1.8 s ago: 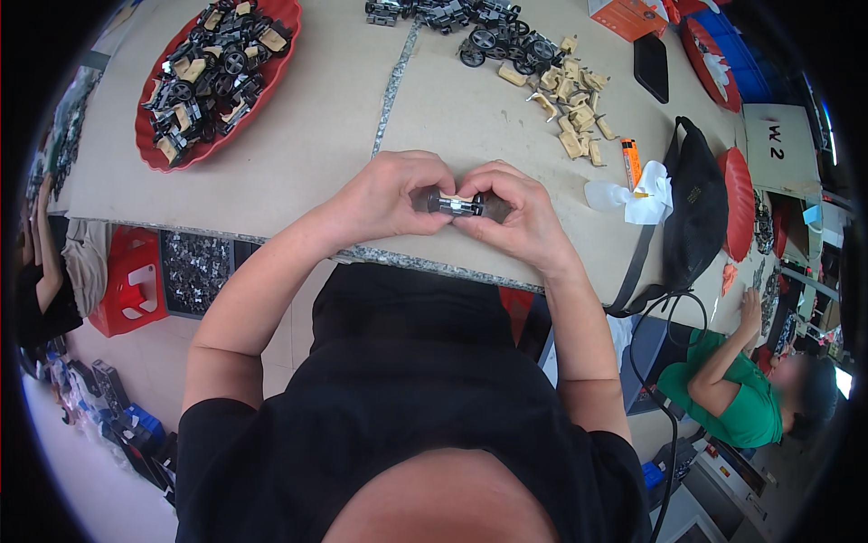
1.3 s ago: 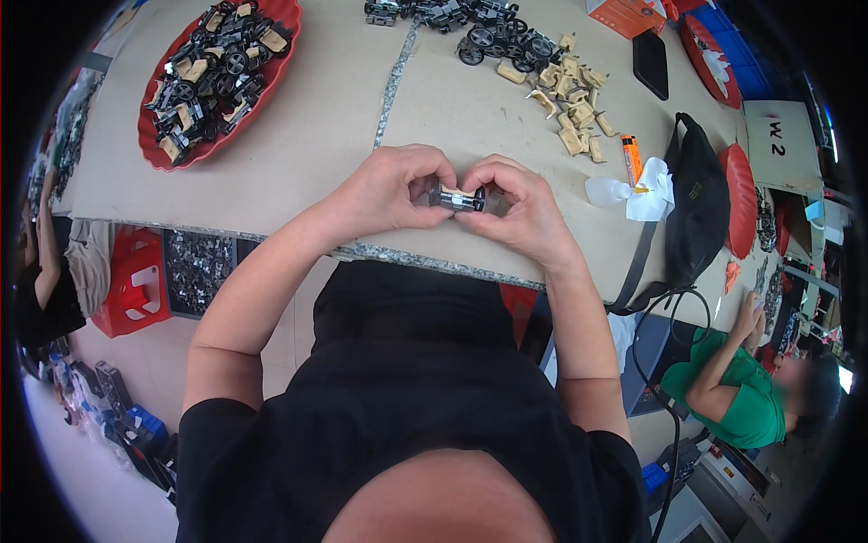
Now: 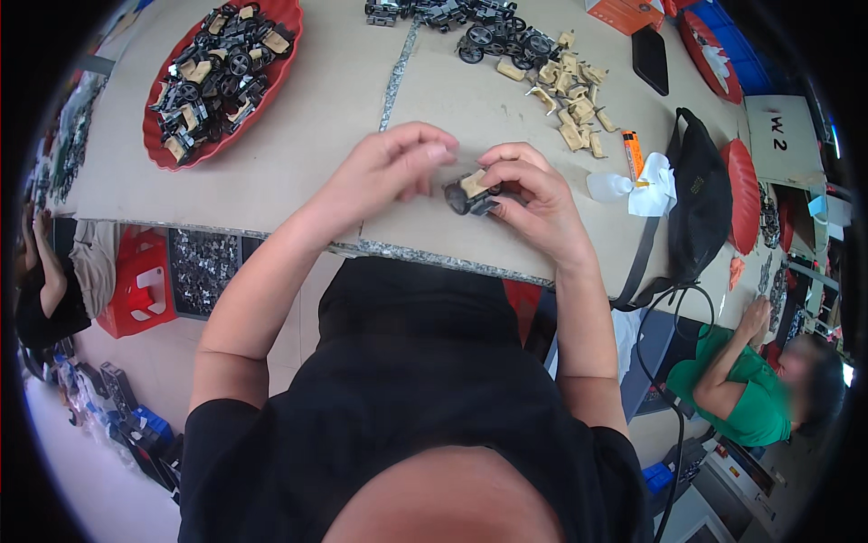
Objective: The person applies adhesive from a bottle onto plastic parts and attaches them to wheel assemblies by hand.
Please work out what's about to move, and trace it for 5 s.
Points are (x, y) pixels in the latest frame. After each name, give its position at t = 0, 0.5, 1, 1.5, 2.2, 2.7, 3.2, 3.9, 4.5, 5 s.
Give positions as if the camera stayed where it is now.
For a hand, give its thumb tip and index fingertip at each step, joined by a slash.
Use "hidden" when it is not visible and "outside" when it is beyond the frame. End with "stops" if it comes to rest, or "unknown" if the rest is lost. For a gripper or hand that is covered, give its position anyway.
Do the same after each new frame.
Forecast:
black wheel assembly with tan seat: (472, 193) (473, 181) (473, 183) (464, 185) (476, 192) (439, 154) (189, 66) hidden hidden hidden
white glue bottle with yellow nozzle: (608, 185) (608, 185) (608, 185) (608, 185) (608, 185) (608, 185) (608, 185) (608, 185) (597, 188) (597, 170)
tan plastic seat part: (510, 71) (510, 71) (510, 71) (510, 71) (510, 71) (510, 71) (510, 71) (507, 108) (504, 145) (476, 142)
left hand: (450, 178)/(457, 152) (464, 177)/(463, 164) (468, 182)/(465, 166) (456, 168)/(460, 165) (450, 197)/(458, 178) (417, 164)/(420, 137) (212, 57)/(193, 46) (490, 77)/(503, 64) (509, 157)/(518, 129) (482, 160)/(484, 140)
right hand: (492, 203)/(484, 183) (487, 186)/(482, 161) (477, 193)/(477, 164) (487, 207)/(488, 158) (479, 211)/(483, 188) (486, 205)/(493, 160) (491, 192)/(491, 167) (595, 202)/(625, 191) (595, 194)/(595, 165) (610, 180)/(601, 160)

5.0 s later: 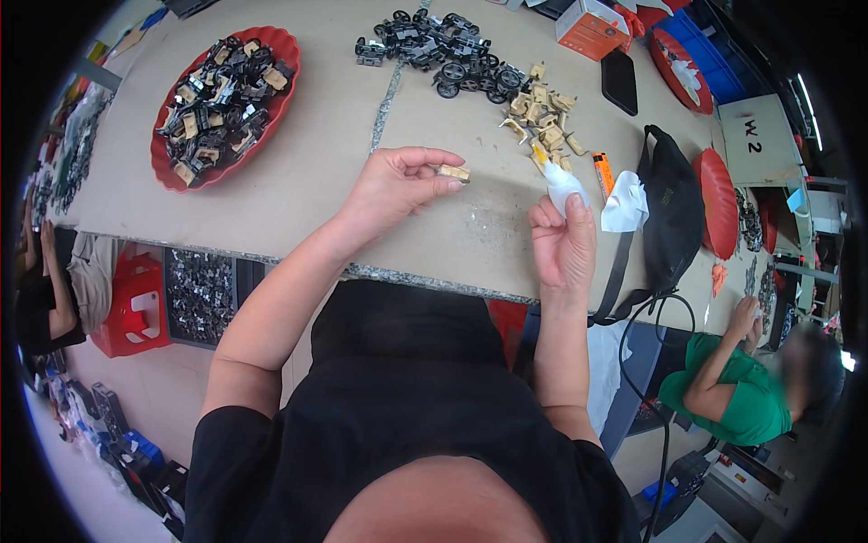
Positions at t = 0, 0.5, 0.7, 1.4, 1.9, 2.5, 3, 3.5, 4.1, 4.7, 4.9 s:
white glue bottle with yellow nozzle: (564, 190) (543, 189) (537, 194) (520, 205) (516, 205) (517, 206) (517, 210) (557, 196) (570, 199) stops
tan plastic seat part: (453, 172) (448, 189) (448, 190) (446, 190) (447, 191) (446, 191) (445, 189) (445, 187) (479, 192) (502, 189) (501, 186)
left hand: (459, 189)/(461, 170) (444, 201)/(454, 178) (444, 197)/(455, 178) (441, 197)/(454, 179) (442, 197)/(454, 179) (442, 198)/(454, 179) (440, 195)/(451, 178) (441, 193)/(451, 175) (470, 200)/(479, 185) (490, 176)/(499, 155) (468, 86)/(445, 63)
right hand: (577, 198)/(568, 181) (559, 189)/(546, 178) (545, 194)/(539, 180) (512, 208)/(522, 190) (507, 209)/(519, 191) (504, 211)/(518, 192) (501, 213)/(520, 195) (546, 200)/(561, 188) (574, 209)/(596, 202) (526, 197)/(508, 188) (527, 195)/(510, 188)

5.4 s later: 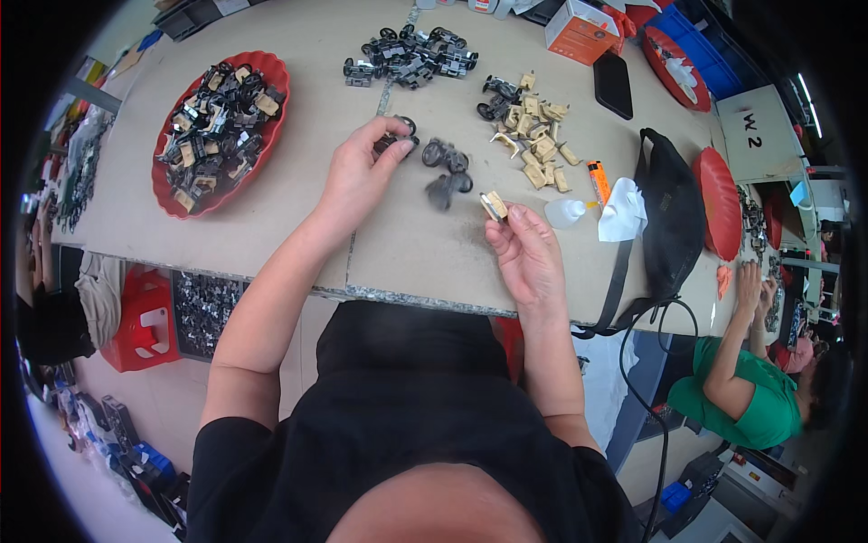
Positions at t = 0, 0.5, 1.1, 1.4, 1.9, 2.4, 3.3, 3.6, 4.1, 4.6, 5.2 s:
tan plastic seat part: (494, 205) (463, 244) (469, 210) (453, 219) (443, 224) (443, 220) (434, 231) (436, 225) (438, 230) (430, 221) (425, 231)
black wheel assembly: (395, 138) (413, 240) (435, 244) (435, 241) (428, 237) (430, 231) (419, 235) (419, 235) (421, 236) (418, 232) (423, 243)
black wheel assembly: (443, 155) (430, 170) stops
left hand: (412, 146)/(406, 134) (403, 244)/(407, 224) (423, 253)/(432, 220) (427, 251)/(439, 215) (423, 245)/(440, 207) (425, 237)/(435, 202) (421, 244)/(425, 208) (419, 248)/(424, 205) (421, 248)/(418, 206) (420, 246)/(416, 210) (418, 252)/(412, 216)
right hand: (520, 213)/(504, 208) (492, 232)/(473, 230) (491, 219)/(481, 211) (467, 230)/(462, 224) (454, 236)/(454, 229) (453, 230)/(447, 212) (443, 235)/(438, 220) (443, 233)/(440, 220) (443, 234)/(439, 221) (437, 240)/(436, 219) (435, 260)/(432, 231)

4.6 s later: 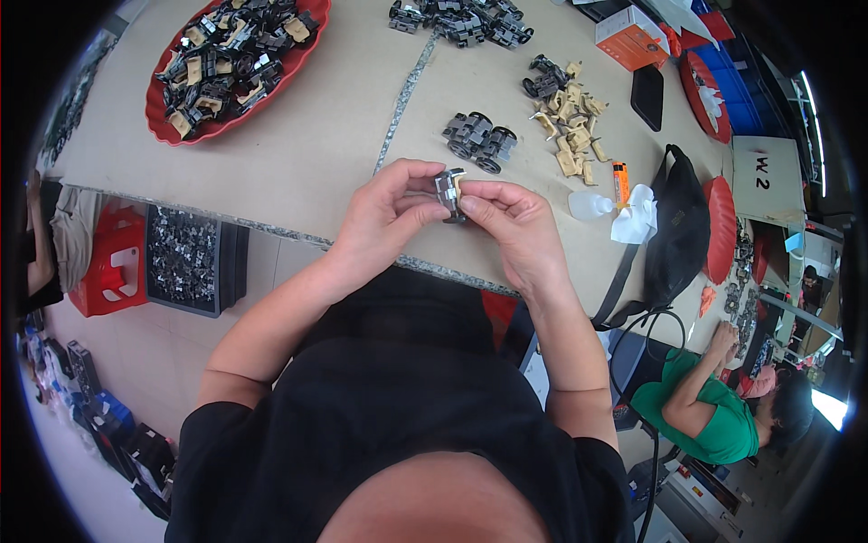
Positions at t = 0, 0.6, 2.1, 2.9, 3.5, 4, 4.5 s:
tan plastic seat part: (458, 186) (454, 196) (458, 201) (459, 205) (460, 204) (468, 213) (471, 203)
black wheel assembly: (449, 195) (453, 208) (457, 209) (458, 212) (459, 212) (472, 219) (473, 197)
left hand: (443, 210)/(446, 171) (442, 216)/(445, 177) (440, 223)/(452, 197) unknown
right hand: (464, 207)/(463, 185) (457, 228)/(461, 197) (465, 227)/(476, 201) (465, 229)/(473, 206) (468, 228)/(473, 204) (498, 221)/(490, 193) (479, 211)/(485, 184)

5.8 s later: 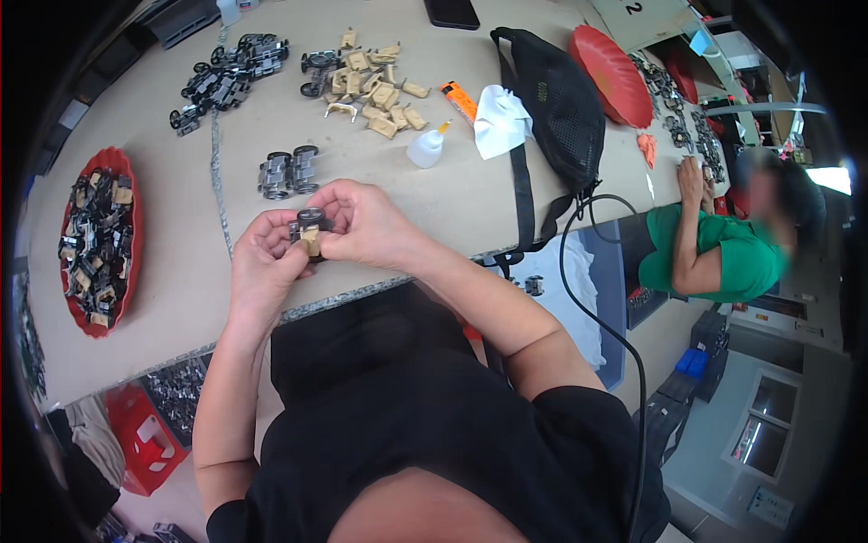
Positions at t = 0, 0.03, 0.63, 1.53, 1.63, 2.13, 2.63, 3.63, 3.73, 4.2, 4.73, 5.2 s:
tan plastic seat part: (311, 240) (314, 237) (311, 235) (309, 233) (309, 231) (299, 241) (329, 224) (322, 226) hidden hidden hidden hidden
black wheel assembly: (309, 231) (312, 228) (310, 227) (308, 226) (308, 224) (310, 243) (333, 233) (328, 236) (277, 230) (119, 244) hidden hidden
left hand: (310, 240)/(306, 216) (311, 240)/(307, 216) (309, 237)/(307, 213) (307, 235)/(304, 212) (305, 234)/(305, 213) (295, 235)/(302, 209) (310, 250)/(306, 214) (314, 258)/(308, 234) (278, 251)/(267, 229) (125, 230)/(108, 207) (189, 198)/(185, 172) (356, 169)/(365, 136)
right hand: (321, 245)/(315, 213) (322, 244)/(315, 212) (319, 242)/(317, 208) (310, 246)/(314, 207) (308, 246)/(313, 206) (324, 265)/(297, 211) (340, 252)/(335, 219) (340, 245)/(332, 207) (338, 241)/(328, 196) (344, 235)/(333, 207) (348, 216)/(345, 202) (491, 164)/(487, 154)

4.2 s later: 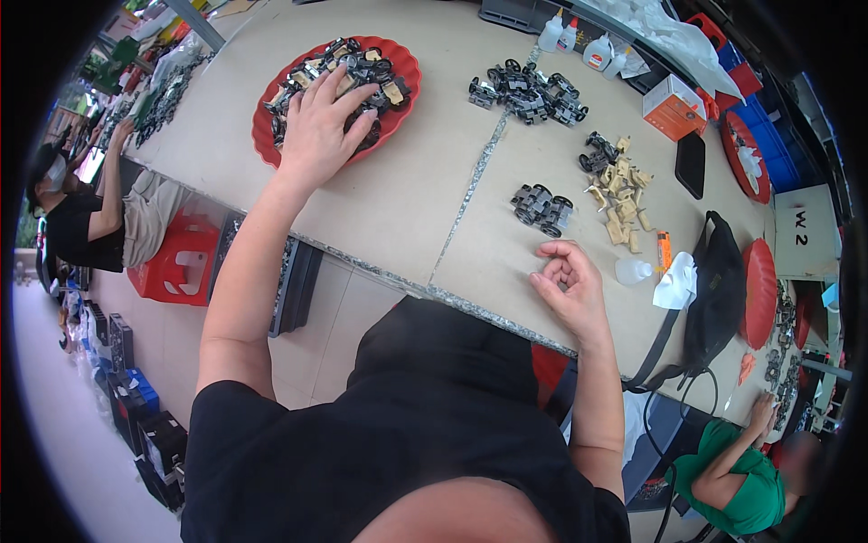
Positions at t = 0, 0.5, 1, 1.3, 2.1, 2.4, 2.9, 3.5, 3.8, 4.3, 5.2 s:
small bunch of black wheel assemblies: (598, 153) (598, 153) (598, 153) (603, 145) (545, 136) (545, 136) hidden hidden hidden hidden hidden
pile of black wheel assemblies: (530, 95) (530, 95) (530, 95) (530, 95) (534, 92) (516, 102) (510, 87) stops
pile of tan plastic parts: (623, 195) (623, 195) (623, 195) (623, 195) (623, 195) (623, 195) (614, 203) (617, 228) (610, 236) (617, 219) (617, 219)
left hand: (369, 115)/(370, 85) (459, 152)/(473, 132) (577, 241)/(601, 225) (577, 179)/(598, 160) (572, 100)/(570, 80) (564, 103)/(555, 92) (645, 179)/(640, 175) (641, 216)/(649, 205) (631, 239)/(642, 231) (582, 201)/(596, 189) (559, 221)/(582, 212)
right hand: (536, 279)/(543, 254) (554, 270)/(558, 259) (660, 306)/(661, 298) (655, 296)/(657, 288) (643, 298)/(648, 289) (629, 294)/(644, 280) (611, 276)/(638, 251) (628, 273)/(641, 260) (632, 277)/(649, 264) (622, 279)/(648, 266) (621, 280)/(644, 267)

